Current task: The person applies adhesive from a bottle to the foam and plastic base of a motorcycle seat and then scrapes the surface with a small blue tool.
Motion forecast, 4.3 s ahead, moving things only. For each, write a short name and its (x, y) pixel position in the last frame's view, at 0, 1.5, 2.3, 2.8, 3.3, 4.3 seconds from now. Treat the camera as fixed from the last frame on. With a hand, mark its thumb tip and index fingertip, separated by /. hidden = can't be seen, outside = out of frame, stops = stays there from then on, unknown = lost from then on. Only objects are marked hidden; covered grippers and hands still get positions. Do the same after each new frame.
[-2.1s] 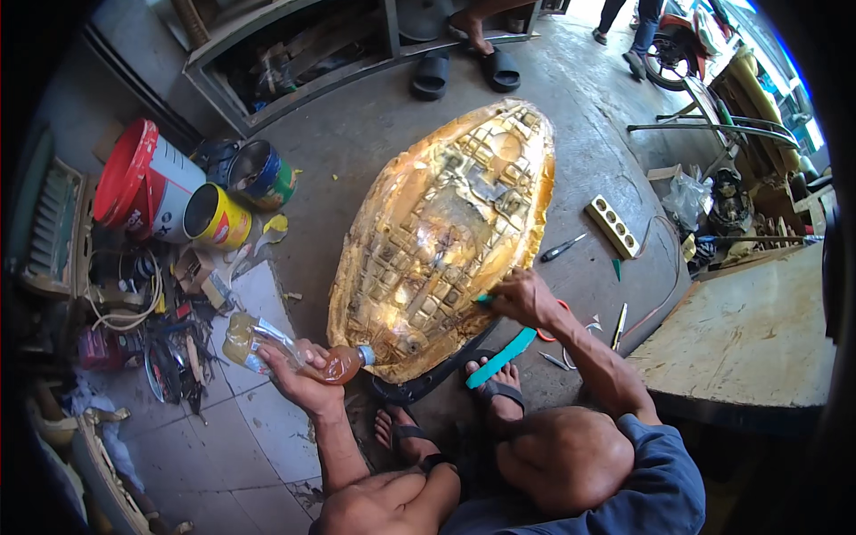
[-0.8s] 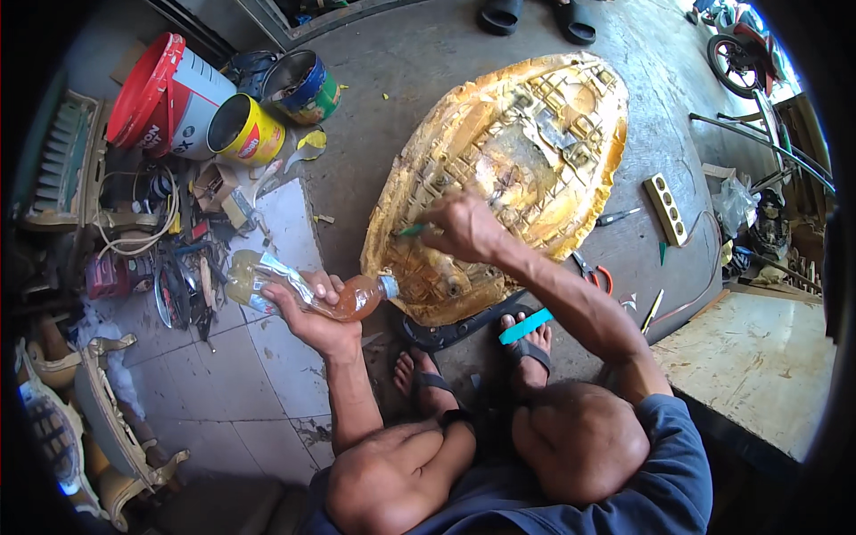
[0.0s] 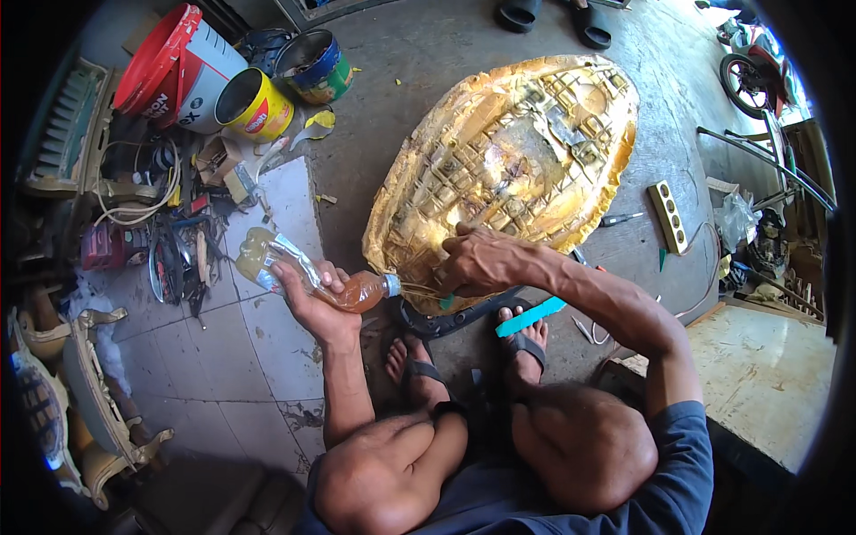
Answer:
clear plastic bottle of amber adhesive: (314, 274) (313, 278) (287, 288) (296, 281) (303, 278) (314, 275)
small blue-green scraper: (445, 302) (409, 286) (396, 226) (388, 192) (423, 245) (550, 208)
left hand: (271, 270)/(306, 270) (270, 267)/(300, 262) (244, 283)/(264, 274) (255, 276)/(273, 266) (260, 271)/(286, 264) (272, 265)/(294, 258)
right hand: (463, 292)/(454, 287) (418, 285)/(414, 276) (406, 267)/(404, 262) (406, 205)/(402, 196) (441, 252)/(439, 252) (551, 212)/(552, 209)

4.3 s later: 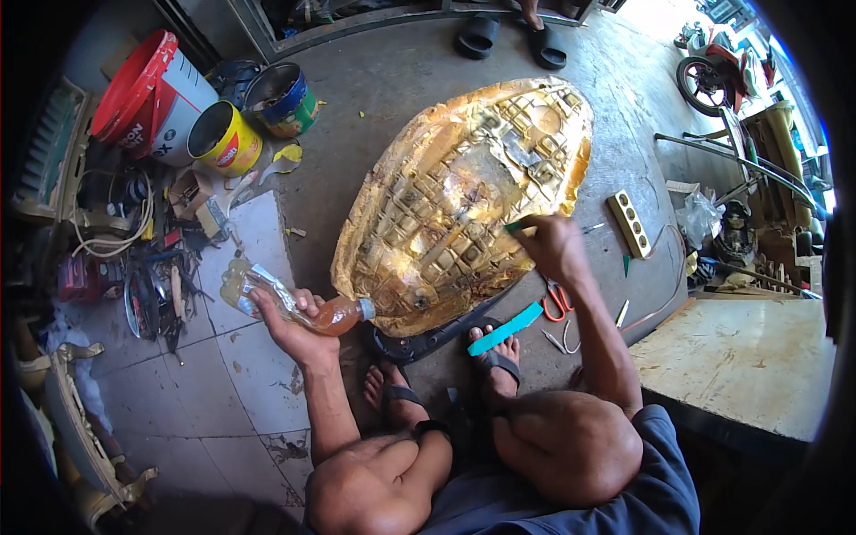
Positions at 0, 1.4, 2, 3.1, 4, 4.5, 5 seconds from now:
clear plastic bottle of amber adhesive: (292, 302) (305, 298) (310, 296) (305, 292) (291, 300) (295, 277) (316, 266)
small blue-green scraper: (514, 227) (553, 205) (698, 121) (548, 199) (730, 107) (586, 162) (423, 275)
yellow motorcycle seat foam: (463, 202) (463, 202) (463, 202) (465, 189) (436, 201) (430, 205) (452, 200)
left hand: (252, 294)/(272, 286) (265, 290)/(291, 278) (268, 284)/(298, 283) (268, 278)/(288, 273) (251, 289)/(266, 264) (234, 267)/(273, 263) (261, 264)/(303, 253)
right hand: (515, 231)/(515, 227) (547, 208)/(549, 205) (704, 125)/(705, 121) (555, 203)/(546, 199) (733, 115)/(740, 116) (602, 170)/(591, 165) (432, 270)/(428, 281)

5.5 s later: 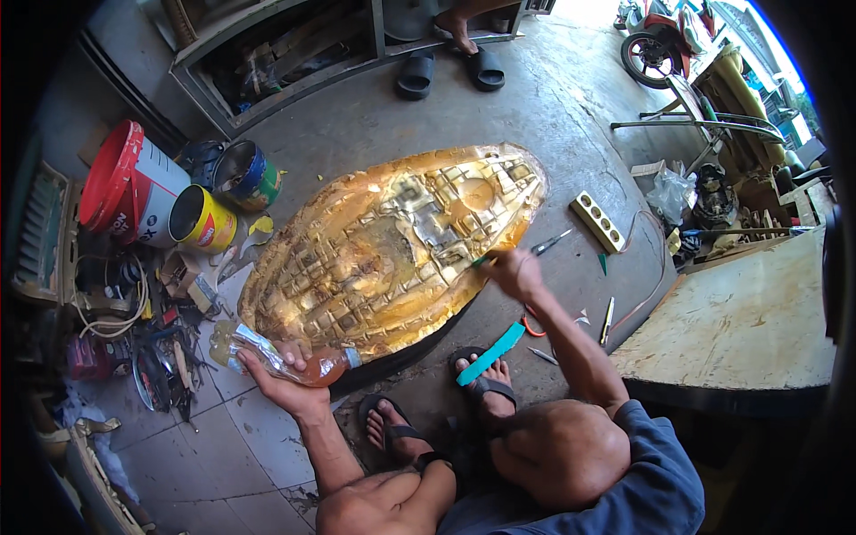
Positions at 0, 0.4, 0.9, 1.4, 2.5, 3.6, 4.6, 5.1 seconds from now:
clear plastic bottle of amber adhesive: (281, 360) (301, 351) (284, 366) (300, 349) (279, 363) stops
small blue-green scraper: (479, 262) (506, 233) (518, 193) (418, 305) (477, 174) (402, 226) (423, 182) (468, 255)
left hand: (241, 354)/(268, 345) (255, 340)/(275, 327) (238, 356)/(261, 340) (254, 345)/(297, 345) (241, 362)/(267, 354) (232, 368)/(261, 358) (236, 364)/(260, 354) (233, 363)/(259, 350)
right hand: (479, 268)/(484, 263) (503, 240)/(508, 238) (519, 195)/(522, 193) (429, 302)/(427, 303) (474, 174)/(480, 181) (407, 231)/(416, 232) (424, 175)/(432, 173) (467, 269)/(468, 261)

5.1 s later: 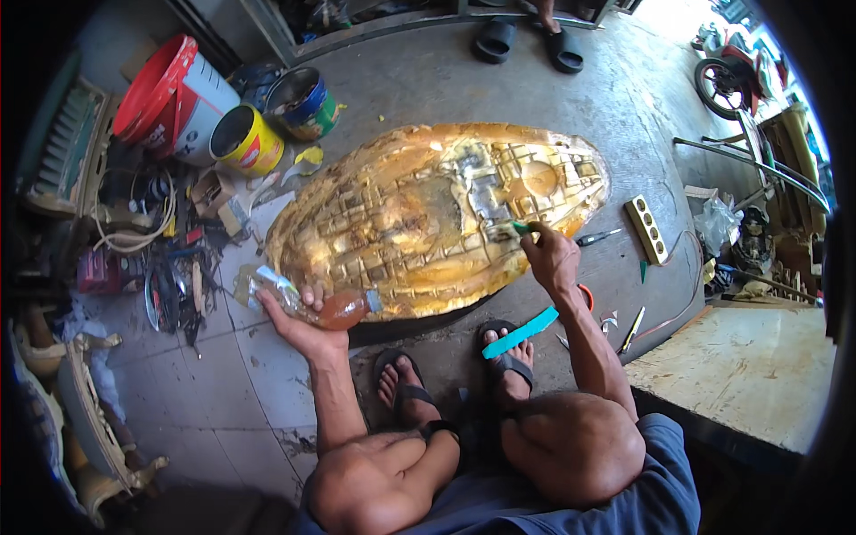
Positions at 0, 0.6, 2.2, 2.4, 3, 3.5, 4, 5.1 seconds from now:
clear plastic bottle of amber adhesive: (305, 302) (293, 312) (305, 303) (300, 305) (295, 312) (274, 314) (321, 173) (333, 242)
small blue-green scraper: (522, 229) (397, 319) (481, 150) (440, 150) (498, 213) (556, 221) (566, 121) (418, 261)
yellow motorcycle seat foam: (432, 219) (432, 219) (432, 219) (432, 219) (432, 219) (438, 214) (462, 97) (460, 108)
left hand: (257, 292)/(288, 282) (250, 304)/(280, 299) (265, 295)/(289, 286) (259, 298)/(283, 291) (251, 304)/(277, 296) (235, 296)/(257, 288) (299, 142)/(308, 137) (290, 220)/(318, 213)
right hand: (518, 242)/(521, 235) (414, 307)/(408, 296) (475, 156)/(479, 162) (446, 145)/(451, 153) (505, 215)/(509, 214) (569, 225)/(562, 222) (577, 126)/(569, 120) (431, 260)/(423, 256)

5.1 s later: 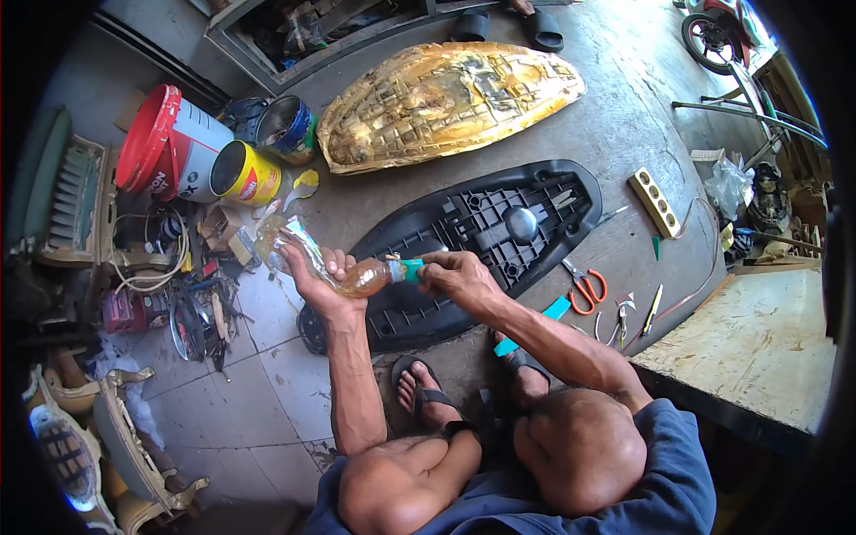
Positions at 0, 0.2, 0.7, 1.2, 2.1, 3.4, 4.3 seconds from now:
clear plastic bottle of amber adhesive: (325, 265) (331, 261) (373, 289) (373, 294) (374, 292) (380, 291) (383, 290)
small blue-green scraper: (412, 270) (413, 265) (605, 203) (544, 154) (557, 251) hidden (481, 181)
left hand: (281, 250)/(308, 239) (307, 247)/(319, 245) (349, 267)/(364, 265) (351, 272)/(367, 273) (352, 270)/(372, 276) (367, 277)/(381, 279) (370, 279)/(380, 278)
right hand: (423, 268)/(418, 265) (429, 260)/(415, 260) (609, 198)/(609, 202) (546, 155)/(548, 155) (562, 260)/(564, 252) (436, 194)/(440, 195) (491, 189)/(483, 181)

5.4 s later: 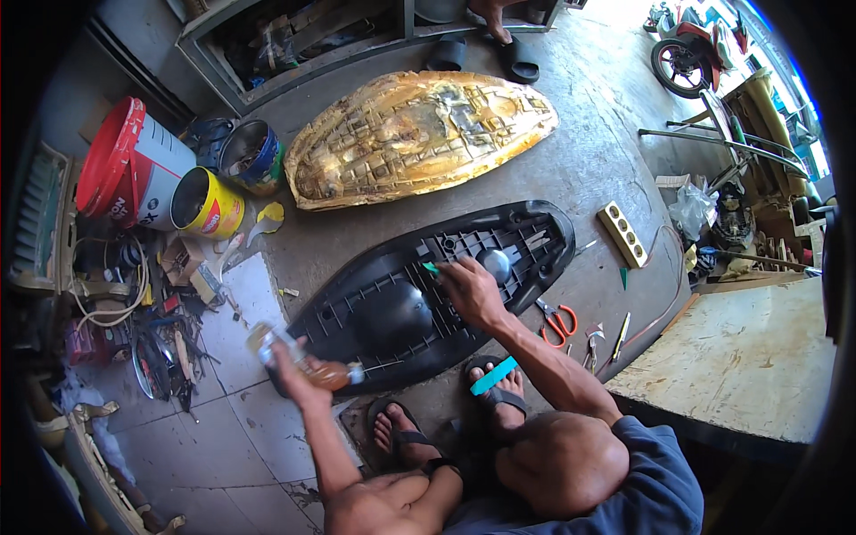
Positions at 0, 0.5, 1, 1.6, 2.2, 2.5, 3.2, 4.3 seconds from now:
clear plastic bottle of amber adhesive: (302, 361) (310, 388) (301, 348) (324, 365) (338, 374) (333, 372) (339, 371) (333, 377)
small blue-green scraper: (431, 269) (512, 287) (401, 347) (432, 220) (384, 274) (366, 295) (414, 239) hidden
black plastic motorcycle seat base: (428, 294) (446, 282) (480, 272) stops
left hand: (270, 346)/(285, 338) (281, 370)/(289, 363) (262, 342)/(284, 335) (296, 344)/(318, 338) (306, 356)/(338, 355) (302, 356)/(334, 353) (305, 355)/(337, 351) (304, 360)/(331, 355)
right hand: (446, 279)/(442, 270) (521, 296)/(520, 286) (411, 346)/(410, 347) (441, 223)/(439, 214) (409, 236)/(419, 236) (371, 296)/(373, 294) (416, 243)/(419, 242) (370, 351)/(358, 347)

